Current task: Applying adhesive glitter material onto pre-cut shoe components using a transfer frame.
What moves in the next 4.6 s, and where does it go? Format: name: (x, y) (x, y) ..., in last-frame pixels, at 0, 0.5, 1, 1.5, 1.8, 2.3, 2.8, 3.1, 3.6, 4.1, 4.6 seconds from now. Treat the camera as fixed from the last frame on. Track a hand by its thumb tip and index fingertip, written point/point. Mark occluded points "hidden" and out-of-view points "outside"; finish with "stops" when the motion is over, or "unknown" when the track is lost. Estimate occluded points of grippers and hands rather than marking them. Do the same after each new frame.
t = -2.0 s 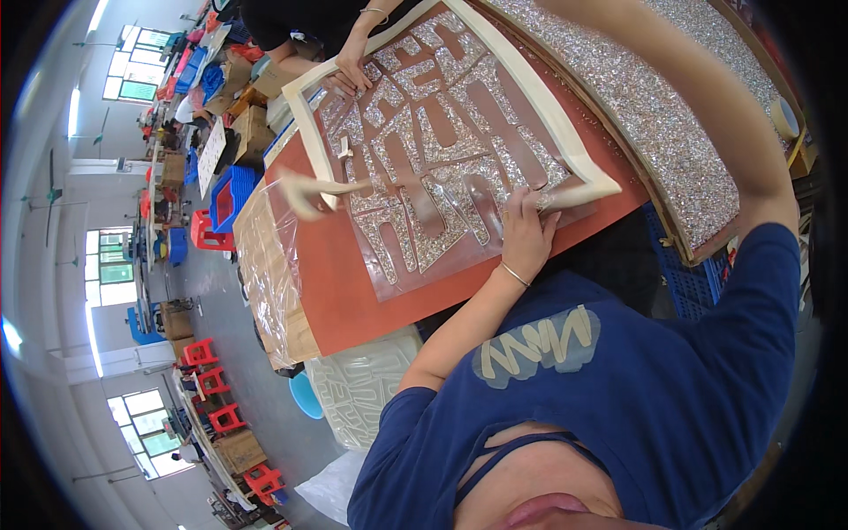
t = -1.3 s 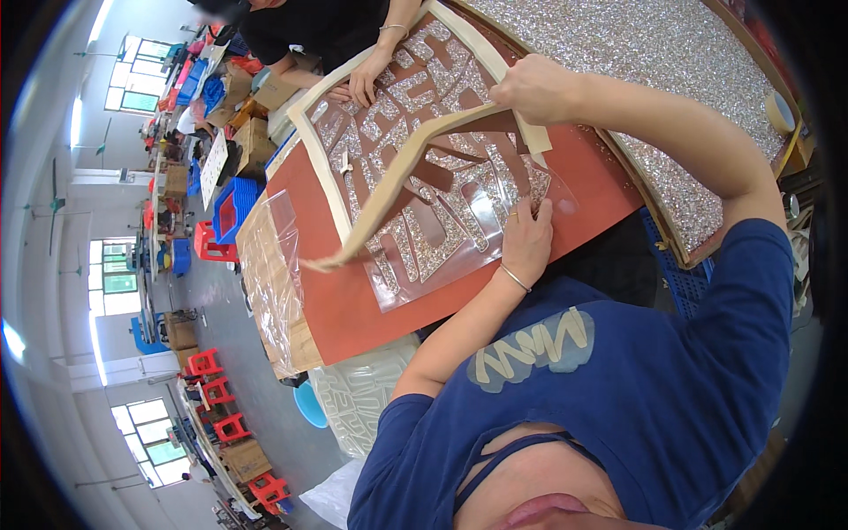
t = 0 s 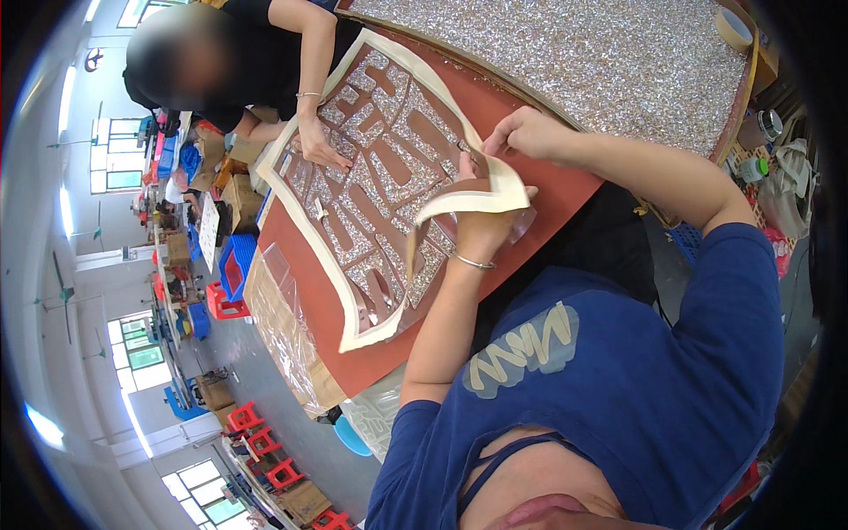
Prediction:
brown cut-out stencil frame with cream taped border: (384, 179) (378, 179) (386, 169) (381, 180) (373, 174) (356, 163) (343, 172) (365, 177) (372, 205) (390, 209) (375, 213)
left hand: (525, 187)/(485, 153) (512, 213)/(493, 191) (474, 182)/(465, 196) (467, 196)/(469, 202) (452, 194)/(454, 205) (404, 186)/(404, 199) (425, 180)/(431, 195) (422, 184)/(429, 198) (528, 220)/(517, 207) (484, 239)/(461, 223) (486, 215)/(479, 198)
right hand: (514, 146)/(489, 152) (496, 187)/(486, 180) (496, 208)/(495, 196) (492, 203)/(491, 209) (497, 197)/(496, 204) (511, 175)/(503, 174) (457, 213)/(451, 189) (453, 206)/(447, 195) (458, 180)/(453, 191) (493, 175)/(483, 178) (454, 162)/(455, 176)

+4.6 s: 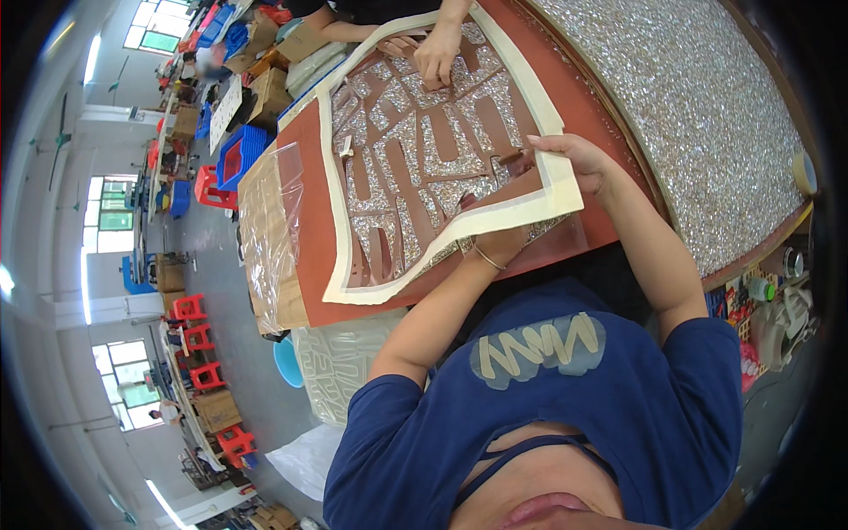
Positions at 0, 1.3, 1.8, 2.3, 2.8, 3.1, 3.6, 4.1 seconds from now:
brown cut-out stencil frame with cream taped border: (431, 152) (425, 164) (416, 155) (419, 156) (418, 159) (379, 153) (376, 100) (363, 62)
left hand: (536, 204)/(536, 185) (438, 201)/(444, 187) (458, 200)/(458, 191) (494, 182)/(485, 172) (473, 172)/(466, 158) (456, 158)/(471, 152) (545, 160)/(529, 135) (557, 123)/(511, 92)
right hand: (531, 141)/(523, 154) (574, 128)/(592, 140) (468, 155)/(466, 148) (466, 152)/(466, 147) (376, 45)/(383, 38) (444, 184)/(428, 151) outside outside

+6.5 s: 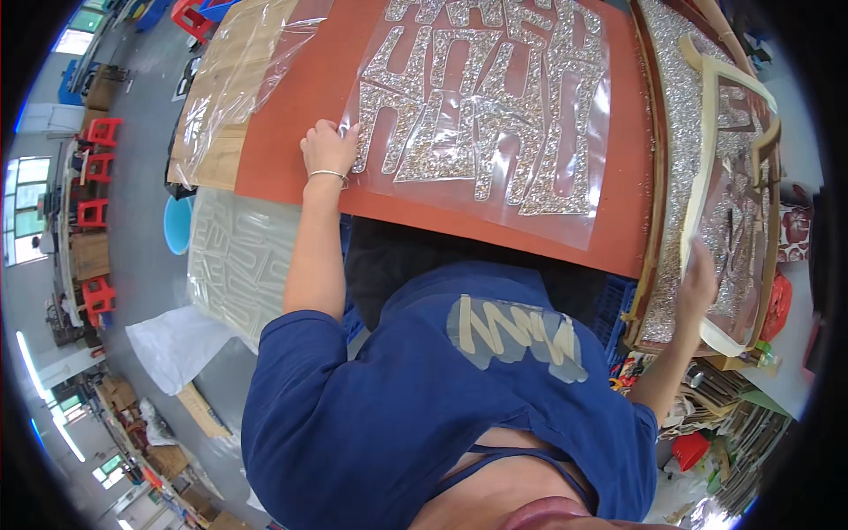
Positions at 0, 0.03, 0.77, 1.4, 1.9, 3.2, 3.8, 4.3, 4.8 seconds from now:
left hand: (355, 130)/(330, 129) (355, 131)/(330, 130) (367, 192)/(352, 162) (525, 253)/(528, 204) (526, 261)/(533, 212) (523, 238)/(524, 222) (525, 234)/(523, 225) (519, 237)/(521, 230) (488, 251)/(499, 243)
right hand: (711, 272)/(712, 250) (693, 265)/(693, 244) (669, 267)/(670, 263) (671, 263)/(674, 256) (560, 227)/(557, 209) (595, 218)/(588, 202) (669, 256)/(668, 255) (638, 240)/(641, 236) (557, 214)/(559, 208)

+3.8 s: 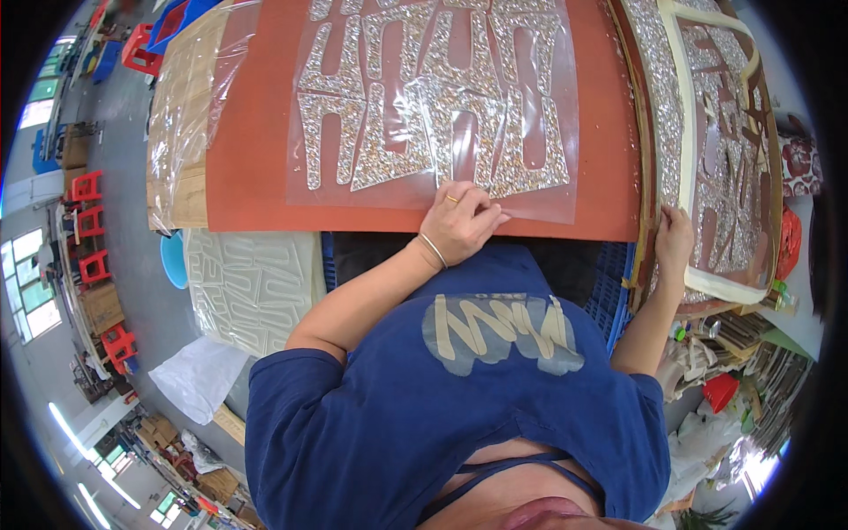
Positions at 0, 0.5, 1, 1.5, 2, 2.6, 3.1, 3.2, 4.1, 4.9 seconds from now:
left hand: (501, 218)/(497, 208) (495, 222)/(495, 215) (464, 243)/(474, 234) (447, 224)/(423, 189) (448, 225)/(430, 192) (451, 222)/(434, 183) (445, 224)/(440, 192) (441, 220)/(436, 185) (174, 196)/(171, 225) (165, 193)/(166, 187)
right hand: (667, 211)/(666, 209) (629, 203)/(632, 198) (533, 189)/(535, 183) (482, 201)/(479, 192) (448, 185)/(450, 179) (537, 184)/(539, 178) (666, 218)/(666, 210) (667, 216)/(666, 208) (675, 206)/(677, 208) (688, 194)/(689, 195)

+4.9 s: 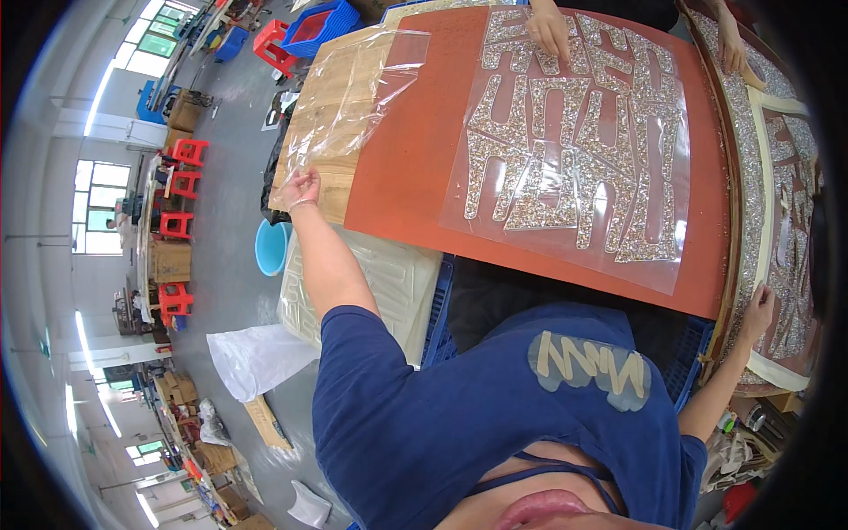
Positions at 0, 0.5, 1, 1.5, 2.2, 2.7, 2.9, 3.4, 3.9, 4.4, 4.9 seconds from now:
clear plastic film: (344, 113) (344, 107) (361, 100) (409, 131) (387, 121) (367, 97) (361, 89) (349, 83) (344, 82) (341, 79) (342, 76)
left hand: (298, 178)/(299, 174) (330, 145)/(331, 147) (341, 158)/(346, 152) (412, 185)/(425, 170) (388, 165)/(397, 150) (350, 99)/(359, 76) (347, 94)/(355, 74) (349, 85)/(358, 64) (353, 79)/(363, 61) (355, 74)/(366, 58) (357, 71)/(369, 56)
right hand: (762, 283)/(763, 286) (761, 288)/(763, 288) (652, 221)/(643, 215) (439, 186)/(443, 181) (744, 296)/(747, 290) (739, 326)/(740, 323) (749, 298)/(749, 296) (554, 89)/(558, 88) (557, 99)/(549, 95) (561, 97)/(551, 84) (565, 117)/(555, 90)

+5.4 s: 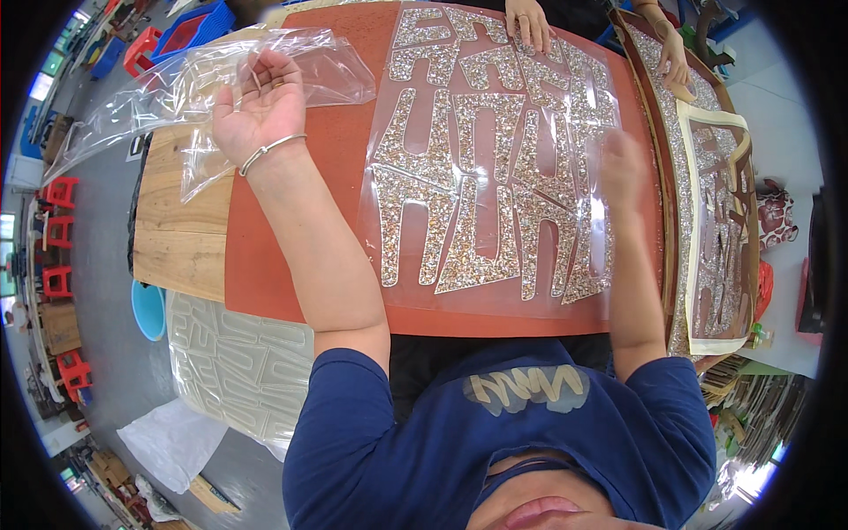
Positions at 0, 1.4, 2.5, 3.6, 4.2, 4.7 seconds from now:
clear plastic film: (205, 95) (208, 87) (208, 88) (228, 75) (223, 71) (223, 84)
right hand: (602, 147)/(603, 133) (485, 113)/(471, 107) (491, 152)/(468, 122) (689, 214)/(691, 209) (539, 146)/(538, 140) (477, 135)/(468, 126)

